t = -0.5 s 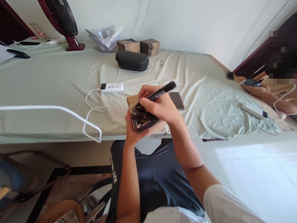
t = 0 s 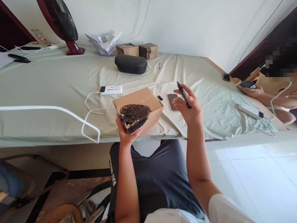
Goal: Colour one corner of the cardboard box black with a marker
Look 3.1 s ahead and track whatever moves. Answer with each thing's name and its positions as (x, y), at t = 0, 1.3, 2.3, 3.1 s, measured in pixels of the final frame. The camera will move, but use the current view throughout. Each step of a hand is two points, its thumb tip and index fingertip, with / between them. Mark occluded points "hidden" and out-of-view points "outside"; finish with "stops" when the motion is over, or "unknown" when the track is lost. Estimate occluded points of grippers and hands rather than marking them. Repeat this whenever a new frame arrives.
cardboard box with blackened corner: (139, 112) (134, 111) (133, 110) (130, 110)
black marker: (184, 95) (160, 99) (162, 101) (162, 101)
left hand: (140, 129)/(121, 114) (136, 129)/(120, 116) (134, 128)/(117, 114) (130, 131)/(114, 115)
right hand: (183, 95)/(180, 86) (159, 99)/(159, 96) (162, 120)/(159, 111) (170, 106)/(177, 101)

